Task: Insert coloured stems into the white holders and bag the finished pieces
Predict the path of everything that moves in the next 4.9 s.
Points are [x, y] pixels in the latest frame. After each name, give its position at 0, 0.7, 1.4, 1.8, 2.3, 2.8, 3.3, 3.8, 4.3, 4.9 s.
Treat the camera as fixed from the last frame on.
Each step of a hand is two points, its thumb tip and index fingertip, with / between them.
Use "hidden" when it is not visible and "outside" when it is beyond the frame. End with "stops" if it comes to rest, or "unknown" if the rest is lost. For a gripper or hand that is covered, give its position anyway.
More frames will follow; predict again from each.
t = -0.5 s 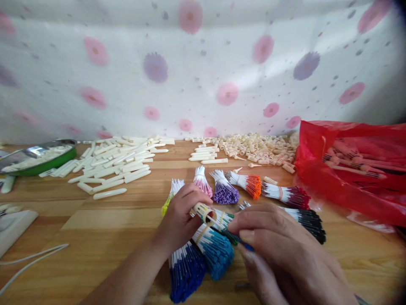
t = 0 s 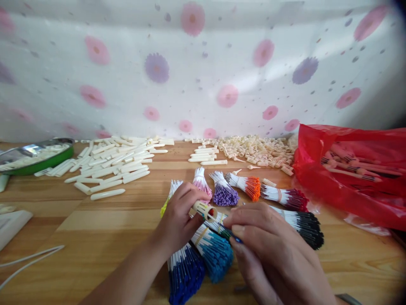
white slotted holder: [202, 209] [203, 207] [205, 209] [207, 208] [207, 212] [207, 209] [198, 203] [191, 203] [193, 206] [196, 209]
blue-tipped stem: [223, 228] [225, 221] [214, 213] [216, 211] [216, 214] hidden hidden hidden hidden hidden
left hand: [208, 210]/[212, 203] [209, 208]/[211, 199] [209, 208]/[209, 198] [208, 206]/[208, 202] [213, 213]/[213, 207] [207, 207]/[208, 200] [203, 201]/[204, 197] [205, 203]/[198, 213] unknown
right hand: [239, 247]/[233, 244] [239, 228]/[234, 230] [226, 217]/[215, 216] [225, 213]/[219, 215] [229, 212]/[220, 217] [226, 212]/[218, 214] [226, 218]/[213, 209] [326, 190]/[321, 182] [284, 182]/[279, 181] [230, 170]/[230, 166]

